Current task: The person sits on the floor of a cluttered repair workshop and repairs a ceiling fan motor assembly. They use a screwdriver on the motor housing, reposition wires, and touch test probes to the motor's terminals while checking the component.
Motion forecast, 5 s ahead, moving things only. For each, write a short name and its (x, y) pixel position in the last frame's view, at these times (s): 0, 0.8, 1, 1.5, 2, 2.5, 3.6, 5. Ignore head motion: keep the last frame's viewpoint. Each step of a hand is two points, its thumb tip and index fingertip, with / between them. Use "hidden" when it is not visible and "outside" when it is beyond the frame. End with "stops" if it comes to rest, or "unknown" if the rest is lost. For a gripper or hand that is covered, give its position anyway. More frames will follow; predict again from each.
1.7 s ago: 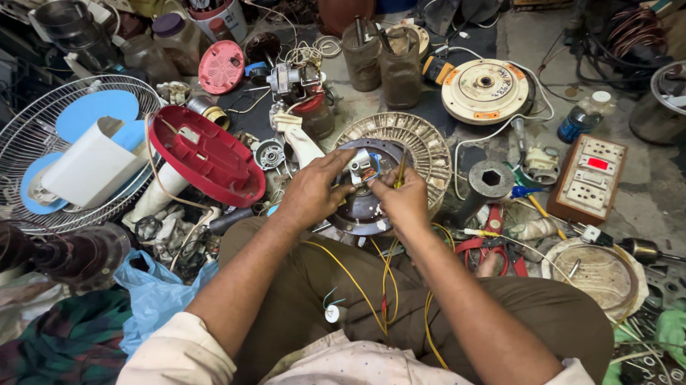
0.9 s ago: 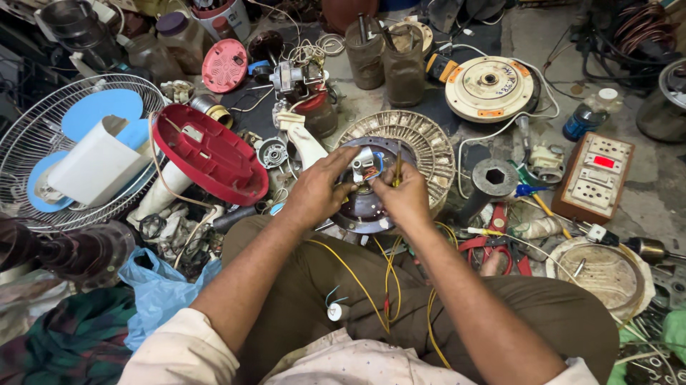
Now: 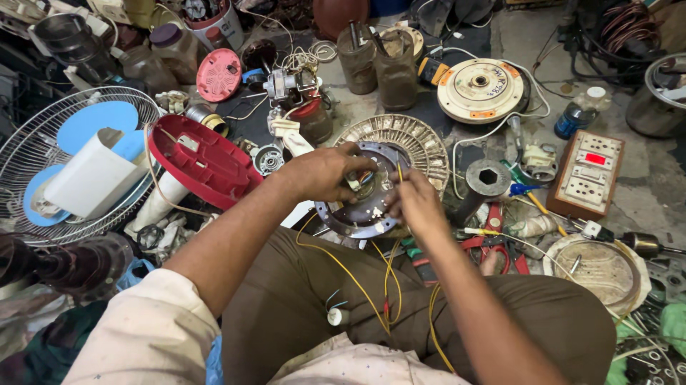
small yellow screwdriver: (401, 176) (387, 218) (389, 218) (392, 217) (391, 217) (391, 216) (389, 207) (417, 175)
left hand: (349, 203)/(376, 167) (357, 202)/(376, 163) (358, 202)/(376, 162) (363, 199)/(374, 164) (363, 198)/(375, 164) (362, 199)/(374, 165) (366, 200)/(376, 167) (369, 198)/(389, 148)
right hand: (398, 184)/(391, 176) (378, 221)/(384, 203) (381, 221)/(387, 203) (383, 220)/(388, 202) (383, 219)/(387, 200) (383, 216)/(386, 200) (383, 214)/(390, 207) (395, 188)/(402, 172)

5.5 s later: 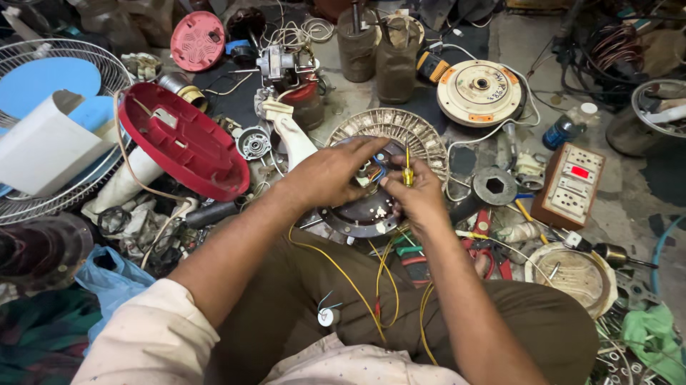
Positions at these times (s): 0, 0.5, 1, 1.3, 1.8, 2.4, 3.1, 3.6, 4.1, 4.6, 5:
dark brown ceiling fan motor: (367, 194) (364, 180) (358, 178) (357, 187) (389, 185) (433, 180) (439, 182) (450, 187) (450, 188) (453, 189) (456, 189)
small yellow screwdriver: (407, 170) (408, 173) (398, 178) (398, 186) (430, 210) (498, 174) (513, 173) (483, 147) (475, 147) (468, 141) (467, 139)
left hand: (365, 196)/(388, 136) (373, 197)/(370, 191) (347, 195)/(338, 181) (354, 167)/(359, 151) (388, 150)/(388, 142) (410, 115)/(414, 118) (418, 114)/(435, 130) (431, 114)/(428, 124) (434, 113)/(431, 126) stops
right hand: (384, 180)/(393, 161) (387, 188)/(392, 168) (371, 192)/(382, 172) (374, 194)/(383, 189) (412, 201)/(414, 201) (499, 175)/(490, 189) (500, 185)/(512, 171) (476, 156)/(480, 137) (465, 155)/(474, 139) (463, 146)/(481, 136) (468, 141)/(482, 135)

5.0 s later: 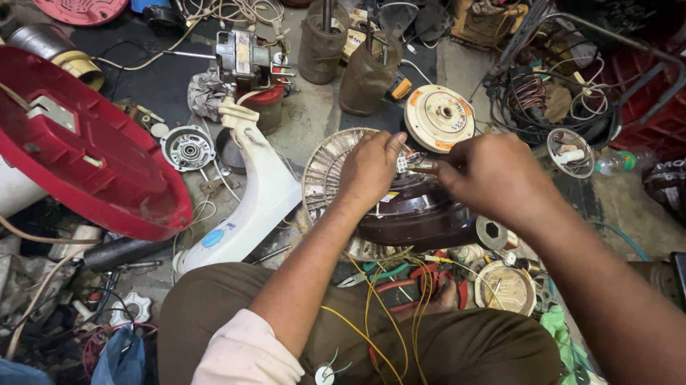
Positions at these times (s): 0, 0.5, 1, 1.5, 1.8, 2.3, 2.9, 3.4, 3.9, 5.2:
small yellow screwdriver: (437, 168) hidden hidden hidden hidden (454, 154) (412, 167) stops
left hand: (402, 135)/(390, 140) (405, 134)/(392, 144) (409, 133)/(396, 138) (411, 133)/(398, 143) (412, 134)/(398, 147) (395, 138)/(408, 151) (384, 143)/(397, 157) (384, 142)/(394, 157) (387, 142)/(397, 157) (393, 144)/(399, 155)
right hand: (441, 171)/(449, 164) (442, 183)/(427, 161) (439, 180)/(435, 164) (440, 179)/(439, 156) (452, 174)/(446, 164) (437, 170)/(434, 154) (402, 182)/(401, 165) (407, 182)/(404, 164) (411, 181)/(407, 163) (416, 184)/(410, 165)

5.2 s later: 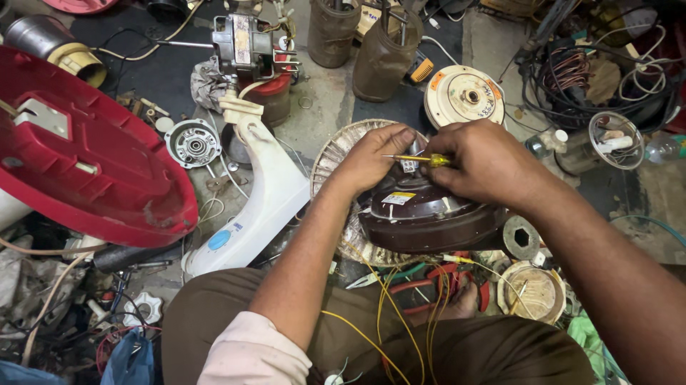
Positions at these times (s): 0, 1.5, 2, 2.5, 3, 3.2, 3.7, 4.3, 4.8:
small yellow screwdriver: (429, 159) (482, 150) (479, 193) (467, 186) (453, 181) (447, 178) hidden hidden hidden
left hand: (412, 133)/(418, 144) (424, 134)/(440, 152) (427, 128)/(442, 151) (428, 127)/(443, 151) (430, 126)/(444, 150) (432, 126)/(446, 150) (434, 124)/(447, 148) (440, 126)/(451, 147) (440, 127)/(452, 146)
right hand: (435, 178)/(429, 156) (474, 169)/(476, 151) (474, 206)/(456, 178) (473, 211)/(456, 174) (474, 209)/(454, 178) (459, 194)/(464, 192) (468, 188)/(472, 184) (469, 189)/(471, 177) (478, 196)/(489, 192)

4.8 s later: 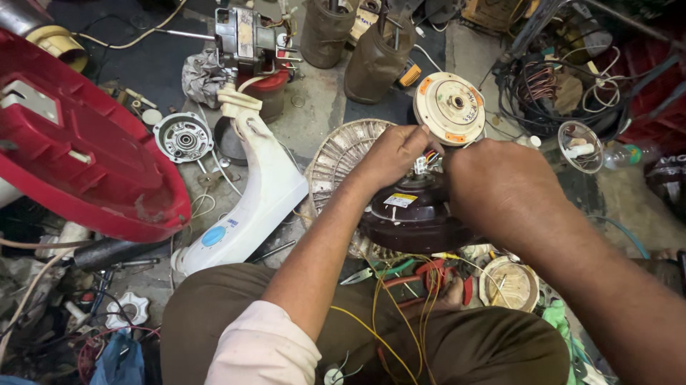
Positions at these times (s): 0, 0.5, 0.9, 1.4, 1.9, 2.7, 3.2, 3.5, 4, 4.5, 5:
dark brown ceiling fan motor: (422, 211) (425, 210) (425, 211) (423, 213) (423, 210) (401, 213) (382, 191) (388, 192) (396, 194) stops
small yellow screwdriver: hidden hidden (447, 147) (456, 143) (470, 133) (444, 251) (418, 240) (403, 318) (440, 361) outside hidden
left hand: (427, 130)/(436, 149) (427, 130)/(437, 150) (419, 131)/(427, 135) (418, 134)/(428, 143) (420, 130)/(438, 147) (424, 159)/(401, 152) (392, 162)/(371, 151) (373, 156)/(351, 137) (273, 242)/(269, 227) (258, 267)/(251, 255) (219, 266)/(209, 258)
right hand: (465, 194)/(474, 191) (481, 180)/(480, 166) (427, 168)/(425, 140) (446, 153)/(449, 140) (455, 146)/(464, 154) (423, 255)/(437, 229) (400, 237)/(396, 231) (385, 316)/(385, 300) (361, 343)/(367, 313) outside (433, 214)/(434, 203)

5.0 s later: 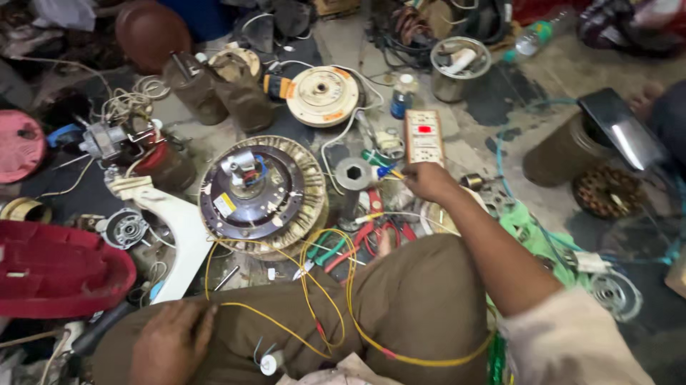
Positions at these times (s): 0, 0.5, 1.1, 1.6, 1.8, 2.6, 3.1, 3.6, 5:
yellow test lead wires: (319, 326) (319, 326) (319, 326) (319, 326) (319, 326) (305, 297) (285, 351) (250, 294) (282, 317)
small bottle with blue nozzle cap: (384, 172) (403, 178) (376, 126) (350, 130) (341, 138) stops
left hand: (214, 310)/(204, 307) (231, 322)/(215, 325) (248, 314)/(233, 317) (250, 320)/(241, 303) (254, 326)/(249, 294) (323, 300)/(317, 281) (198, 234)/(220, 233) (262, 298)/(261, 285) (148, 297)/(152, 290)
right hand: (402, 180)/(401, 170) (408, 195)/(405, 175) (380, 140)/(385, 125) (381, 138)/(383, 114) (415, 125)/(413, 113) (342, 286)/(331, 279) (364, 301)/(351, 290) (298, 243)/(296, 235) (240, 304)/(236, 316)

